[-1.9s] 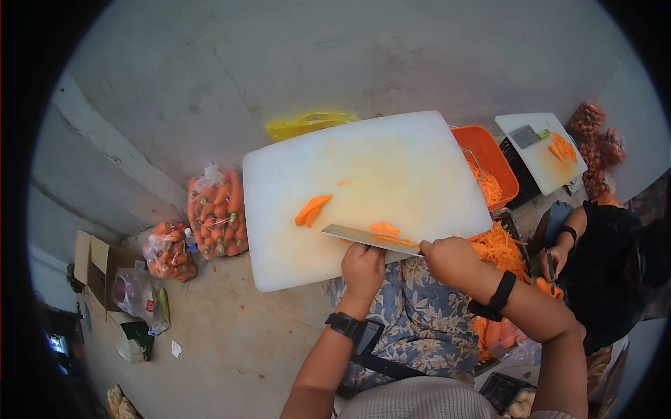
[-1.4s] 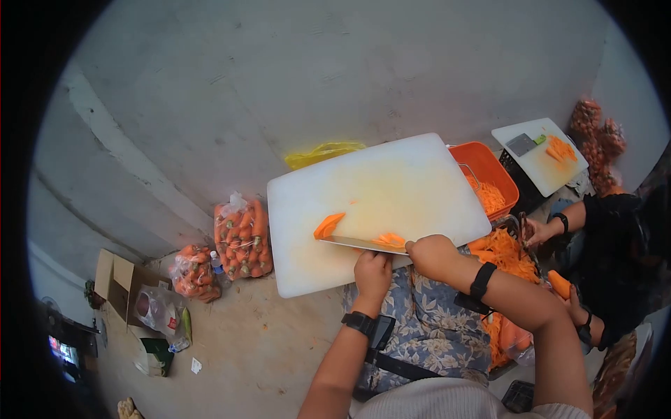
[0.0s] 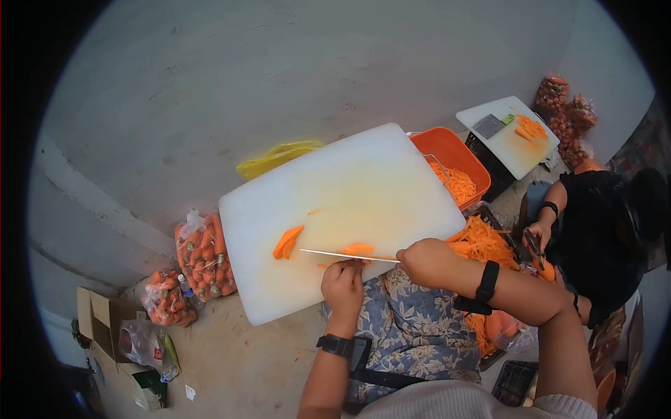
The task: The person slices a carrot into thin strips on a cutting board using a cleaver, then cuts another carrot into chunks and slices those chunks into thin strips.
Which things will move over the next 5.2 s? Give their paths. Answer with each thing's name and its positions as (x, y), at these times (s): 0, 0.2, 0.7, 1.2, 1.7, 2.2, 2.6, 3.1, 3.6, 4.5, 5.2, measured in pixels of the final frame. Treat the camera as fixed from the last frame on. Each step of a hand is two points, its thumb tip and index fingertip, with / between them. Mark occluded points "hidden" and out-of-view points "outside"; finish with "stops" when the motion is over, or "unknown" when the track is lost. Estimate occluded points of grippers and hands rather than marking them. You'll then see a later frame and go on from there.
steel cleaver: (351, 256) (333, 256) (345, 263) (345, 258) (341, 263) (341, 258) (334, 261) (343, 259) (322, 253) (329, 246) (338, 261)
right hand: (408, 268)/(410, 265) (388, 267)/(391, 263) (406, 271)/(406, 267) (406, 269)/(404, 265) (402, 275)/(400, 269) (400, 269)/(400, 266) (391, 272)/(394, 267) (408, 272)/(404, 268) (383, 268)/(382, 265) (378, 263)/(383, 260) (392, 271)/(398, 266)

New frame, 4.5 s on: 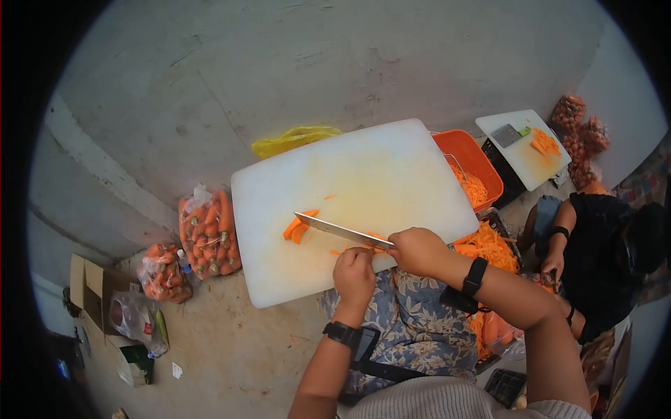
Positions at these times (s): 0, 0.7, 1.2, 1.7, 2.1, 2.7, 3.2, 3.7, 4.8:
steel cleaver: (346, 233) (353, 249) (343, 245) (363, 247) (361, 239) (339, 235) (344, 265) (413, 197) (408, 184)
left hand: (369, 255)/(370, 254) (370, 256)/(369, 253) (367, 255)/(367, 250) (368, 255)/(367, 252) (365, 254)/(366, 253) (363, 252)/(363, 249) (287, 275)/(277, 263) (294, 275)/(289, 261) (306, 238)/(298, 227)
right hand: (393, 254)/(398, 252) (407, 264)/(413, 260) (400, 268)/(400, 262) (418, 266)/(424, 263) (411, 265)/(417, 261) (384, 259)/(392, 256) (391, 283)/(400, 276) (437, 226)/(440, 220) (418, 212)/(423, 216)

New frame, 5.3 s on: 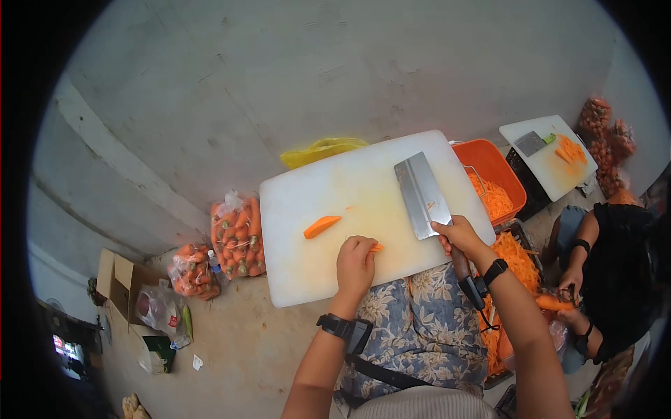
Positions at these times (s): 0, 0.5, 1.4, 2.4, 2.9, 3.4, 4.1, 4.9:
steel cleaver: (423, 195) (423, 196) (367, 243) (367, 253) (353, 249) (361, 247) stops
short carrot chunk: (374, 247) (377, 256) (375, 260) (375, 259) (372, 258) (374, 257) stops
left hand: (366, 252)/(370, 242) (373, 266)/(369, 252) (374, 266)/(374, 260) (373, 266)/(376, 259) (370, 266)/(374, 259) stops
right hand: (433, 225)/(438, 228) (432, 225)/(435, 227) (410, 265)/(416, 261) (409, 269)/(414, 266) (394, 266)/(400, 262) (400, 265)/(410, 265) stops

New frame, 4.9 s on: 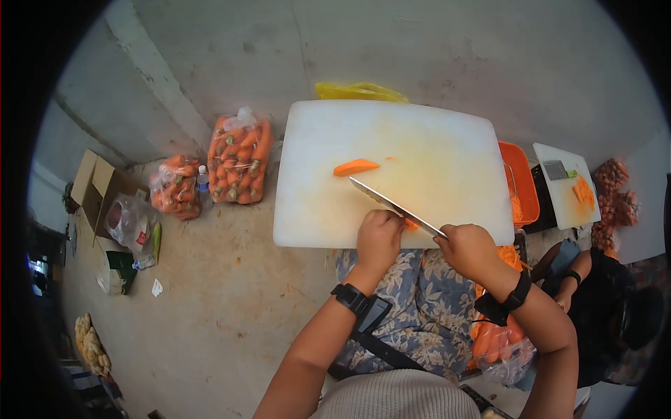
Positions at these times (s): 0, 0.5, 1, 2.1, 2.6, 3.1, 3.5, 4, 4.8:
steel cleaver: (397, 207) (391, 198) (399, 204) (388, 193) (413, 202) (408, 213) (432, 193) (528, 171) (467, 161)
long carrot chunk: (355, 167) (355, 167) (355, 167) (355, 167) (355, 167) (339, 181) (345, 184) (346, 185) (340, 188)
left hand: (402, 225)/(402, 222) (402, 226)/(402, 223) (403, 225)/(402, 223) (401, 226)/(402, 223) (372, 208)/(372, 197) (342, 189)/(326, 177) (346, 193)/(332, 179) (347, 192)/(333, 179) (345, 192)/(325, 181)
right hand: (438, 239)/(447, 241) (425, 234)/(432, 235) (434, 238)/(443, 241) (422, 232)/(431, 234) (438, 247)/(440, 249) (433, 253)/(440, 255) (449, 230)/(454, 234) (524, 196)/(525, 202) (472, 188)/(473, 191)

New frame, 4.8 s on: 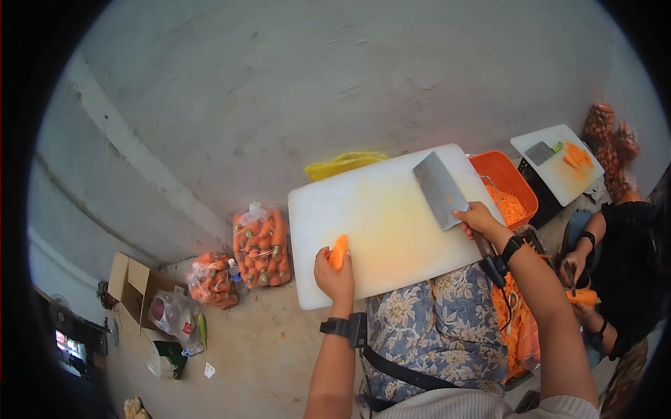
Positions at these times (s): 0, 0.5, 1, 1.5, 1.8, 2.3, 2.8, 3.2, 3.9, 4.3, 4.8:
steel cleaver: (440, 191) (477, 188) (462, 197) (462, 198) (454, 196) (402, 264) (408, 280) (415, 288) (419, 289) (403, 284) (404, 291)
long carrot chunk: (339, 251) (367, 260) (417, 256) (406, 254) (405, 249) (402, 251) (399, 251) (403, 258) (406, 256) (409, 247) (404, 260)
left hand: (345, 253)/(327, 249) (370, 264)/(354, 252) (405, 265)/(402, 248) (402, 271)/(391, 254) (403, 272)/(397, 259) (396, 280)/(394, 270) (403, 296)/(401, 282) (406, 296)/(404, 287) (408, 295)/(401, 278) (398, 288)/(399, 278) (401, 297)/(401, 285)
right hand: (453, 212)/(457, 214) (482, 212)/(483, 215) (465, 224)/(468, 227) (466, 223)/(470, 229) (464, 221)/(468, 228) (459, 268)/(450, 257) (469, 274)/(452, 255) (475, 272)/(457, 257) (480, 270)/(459, 254) (462, 269)/(445, 255) (467, 269)/(449, 255)

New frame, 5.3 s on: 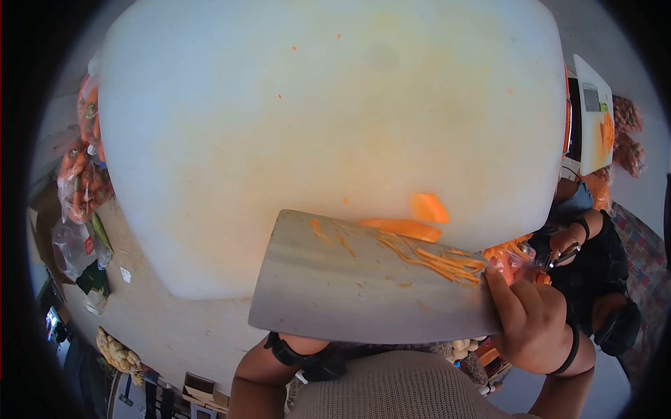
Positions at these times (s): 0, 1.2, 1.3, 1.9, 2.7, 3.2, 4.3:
steel cleaver: (372, 281) (349, 279) (344, 271) (322, 232) (343, 263) (311, 238) (321, 233)
long carrot chunk: (399, 228) (399, 228) (402, 228) (424, 214) (404, 224) (418, 215) (418, 216)
left hand: (369, 289)/(373, 273) (360, 299)/(366, 279) (364, 294)/(369, 274) (362, 265)/(379, 254) (369, 275)/(369, 261) (360, 270)/(376, 258) (363, 270)/(374, 255)
right hand: (504, 306)/(495, 270) (495, 307)/(483, 269) (491, 302)/(479, 263) (464, 284)/(448, 245) (488, 311)/(481, 274) (460, 283)/(447, 240) (470, 294)/(460, 254)

